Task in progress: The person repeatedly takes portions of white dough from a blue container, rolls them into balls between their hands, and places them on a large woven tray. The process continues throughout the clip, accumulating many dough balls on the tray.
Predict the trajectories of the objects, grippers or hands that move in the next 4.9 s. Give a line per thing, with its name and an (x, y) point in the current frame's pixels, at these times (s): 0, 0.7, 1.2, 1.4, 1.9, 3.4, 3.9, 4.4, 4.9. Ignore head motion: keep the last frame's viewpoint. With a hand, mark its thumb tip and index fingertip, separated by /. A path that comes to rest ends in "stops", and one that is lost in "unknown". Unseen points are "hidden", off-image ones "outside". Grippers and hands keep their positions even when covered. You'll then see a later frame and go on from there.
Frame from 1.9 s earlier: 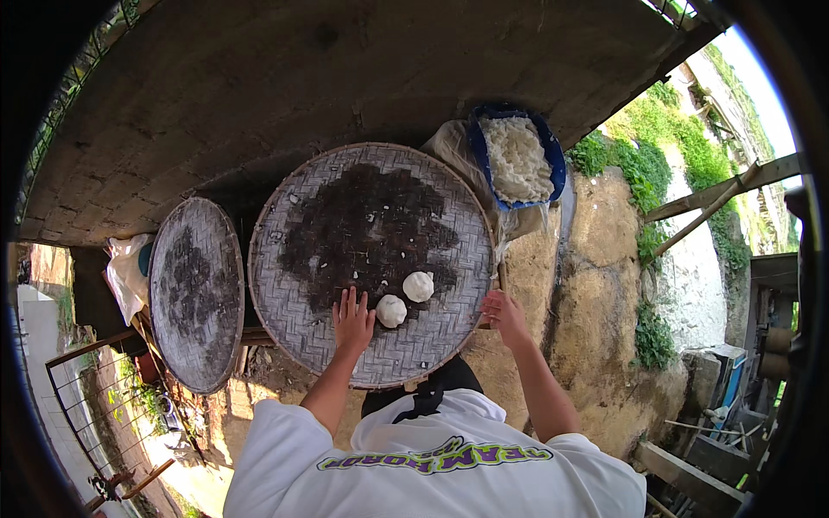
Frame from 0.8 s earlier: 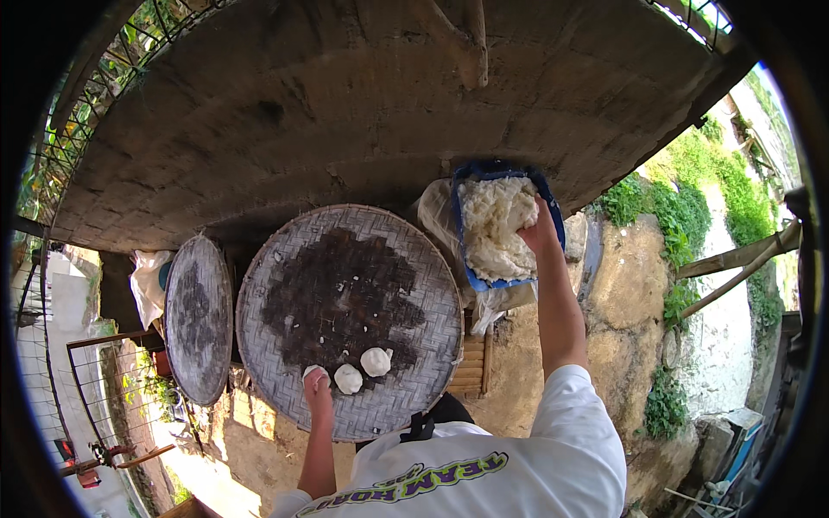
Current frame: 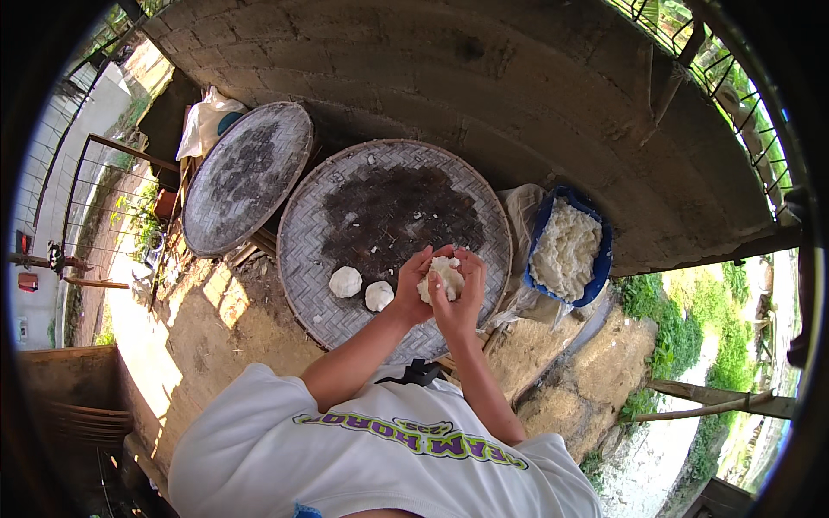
white dough ball: (442, 280) (333, 272) (298, 264) (286, 261) (297, 253) (292, 256) (273, 280) (297, 276) (340, 296)
left hand: (424, 248)/(448, 249) (349, 230)/(356, 234) (323, 224)/(331, 226) (315, 223)/(323, 224) (327, 212)/(346, 220) (288, 206)/(323, 213) (299, 223)/(333, 237) (292, 220)/(328, 228) (270, 210)/(317, 207)
right hand: (435, 274)/(451, 264) (328, 266)/(341, 251) (310, 266)/(304, 242) (298, 255)/(300, 240) (282, 259)/(299, 229) (326, 246)/(329, 224) (293, 274)/(308, 246) (321, 265)/(315, 251) (375, 301)/(387, 274)

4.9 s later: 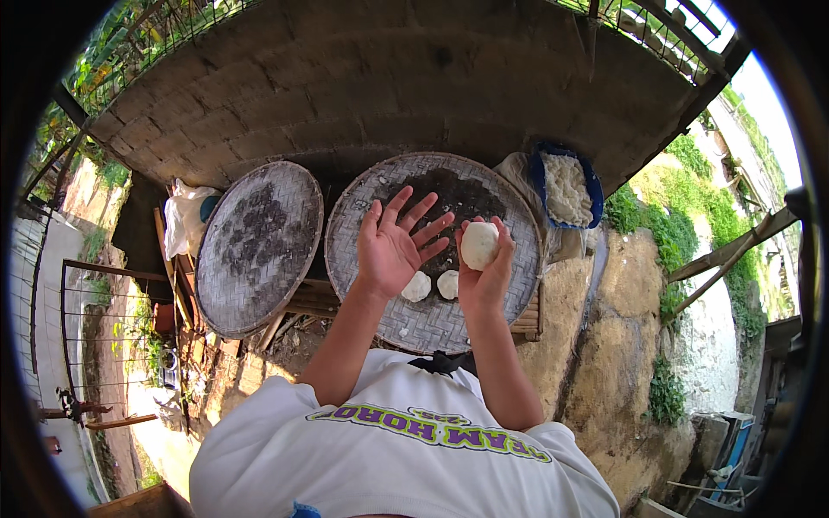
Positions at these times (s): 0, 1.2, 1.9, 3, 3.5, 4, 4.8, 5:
white dough ball: (479, 245) (423, 258) (460, 264) (493, 244) stops
white dough ball: hidden hidden hidden hidden (548, 204) (568, 185) (529, 196) (522, 194)
left hand: (381, 201)/(419, 189) (399, 205)/(445, 204) (423, 226)/(424, 235) (397, 309)/(399, 316) (421, 293)/(424, 300) (541, 178)/(555, 184) (515, 174)/(527, 172) (507, 174)/(521, 170)
right hand: (507, 235)/(495, 221) (464, 238)/(463, 200) (473, 244)/(462, 248) (553, 195)/(566, 183) (546, 192)/(555, 185) (588, 179)/(572, 174) (550, 175)/(548, 158) (536, 176)/(534, 161)

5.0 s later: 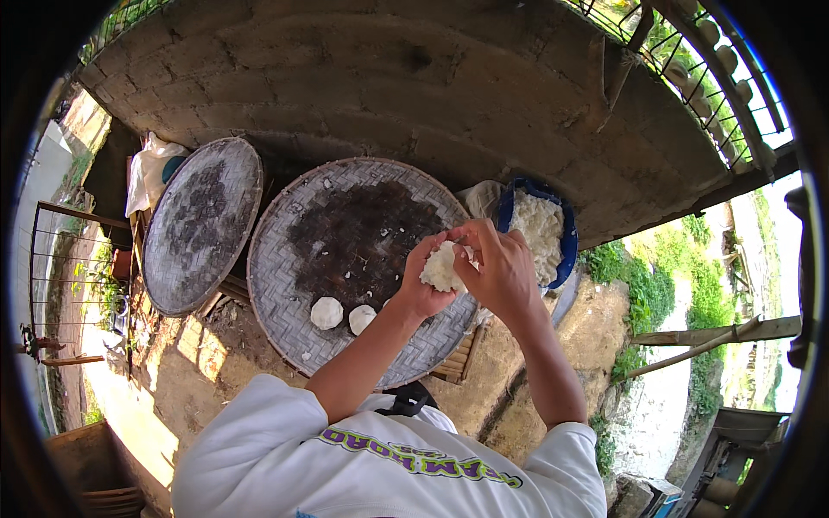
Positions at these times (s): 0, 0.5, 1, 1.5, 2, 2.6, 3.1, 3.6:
white dough ball: (443, 267) (388, 260) (333, 301) (314, 304) (339, 306) (335, 301) (338, 309) (311, 327)
left hand: (438, 231)/(458, 230) (339, 230)/(378, 220) (298, 244)/(352, 242) (310, 246)/(353, 260) (296, 269)/(348, 241) (285, 238)/(336, 234) (299, 252)/(343, 250) (308, 258)/(359, 271)
right hand: (463, 253)/(467, 233) (392, 251)/(389, 236) (364, 277)/(343, 258) (305, 302)/(322, 273) (373, 301)/(370, 272) (364, 289)/(349, 266) (373, 301)/(360, 276) (326, 326)/(331, 294)

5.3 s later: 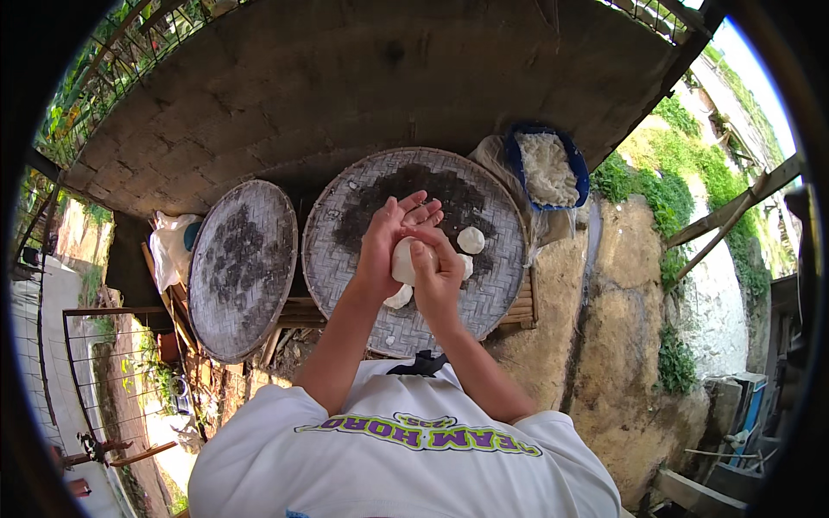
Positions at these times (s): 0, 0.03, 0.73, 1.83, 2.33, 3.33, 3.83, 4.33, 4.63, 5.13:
white dough ball: (407, 260) (409, 258) (352, 262) (443, 237) stops
white dough ball: hidden hidden hidden hidden (531, 194) (505, 176) (441, 190) (409, 211) (418, 219) (439, 237)
left hand: (385, 202)/(424, 199) (387, 201)/(421, 199) (362, 258)/(357, 252) (442, 245)/(433, 235) (425, 271)/(420, 269) (490, 168)/(502, 160) (423, 178)/(432, 171) (386, 186)/(406, 175) (378, 197)/(403, 186) (451, 267)/(453, 223)
right hand: (420, 243)/(419, 222) (423, 239)/(419, 223) (444, 254)/(449, 254) (543, 192)/(554, 191) (537, 175)/(539, 181) (506, 170)/(508, 156) (445, 185)/(439, 172) (412, 174)/(401, 169) (436, 189)/(419, 190) (460, 217)/(431, 209)

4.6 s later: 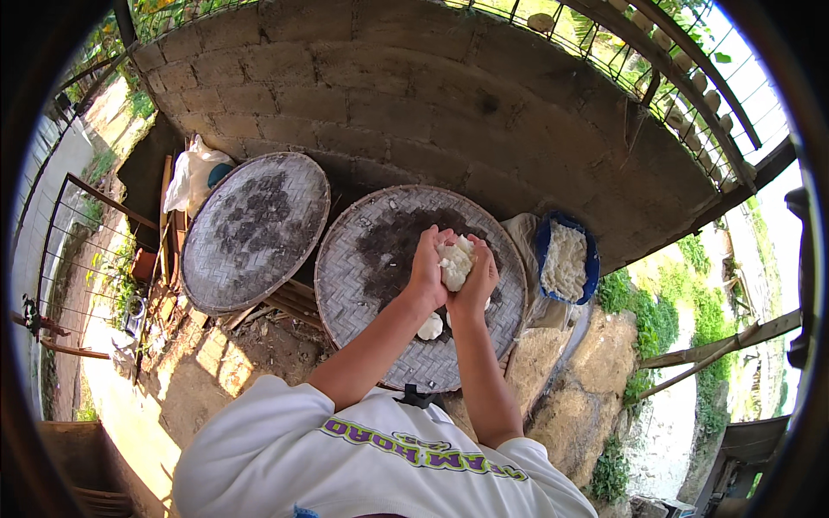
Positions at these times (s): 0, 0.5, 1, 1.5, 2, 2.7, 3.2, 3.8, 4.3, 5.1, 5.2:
white dough ball: (455, 263) (470, 287) (424, 285) (413, 275) (412, 283) (424, 278) (407, 287) (396, 308) (418, 292) (420, 283) (420, 283)
left hand: (430, 228)/(452, 229) (473, 316)/(488, 280) (425, 229)/(463, 245) (396, 228)/(437, 238) (400, 226)/(438, 240) (392, 231)/(424, 233) (400, 231)/(433, 241) (395, 283)/(401, 287) (419, 282)/(415, 284) (403, 287)/(399, 271) (394, 296)/(386, 282)
right hand: (483, 245)/(467, 239) (491, 276)/(471, 259) (448, 269)/(456, 241) (431, 264)/(444, 237) (437, 268)/(430, 245) (464, 269)/(448, 250) (439, 274)/(436, 254) (412, 305)/(411, 295) (433, 286)/(421, 287) (555, 272)/(567, 270) (552, 267)/(562, 266)

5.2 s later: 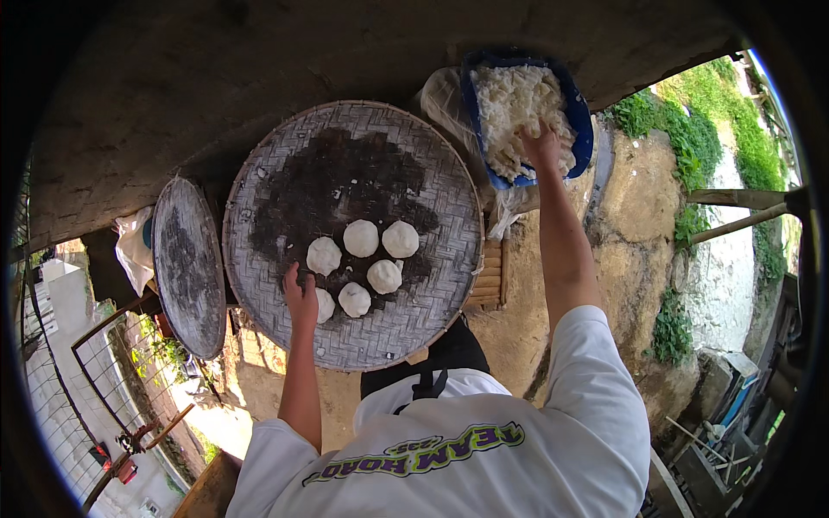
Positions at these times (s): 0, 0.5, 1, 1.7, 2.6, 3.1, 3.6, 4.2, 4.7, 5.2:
white dough ball: hidden (496, 152) (530, 141) (479, 129) (376, 264) (290, 350) (252, 376) (273, 387) (279, 375) (262, 389)
left hand: (311, 277)/(299, 264) (331, 282)/(331, 275) (481, 146)/(497, 150) (463, 109)/(491, 104) (314, 235)/(354, 225) (233, 327)/(266, 294) (213, 331)/(250, 326) (224, 369)/(253, 337) (215, 367)/(236, 331) (217, 354)/(251, 342)
right hand: (515, 131)/(533, 120) (488, 132)/(503, 126) (559, 119)/(538, 108) (493, 137)/(488, 107) (385, 259)/(375, 226) (278, 340)/(271, 317) (243, 390)/(234, 358) (264, 389)/(263, 347) (280, 379)/(271, 345) (260, 401)/(257, 369)

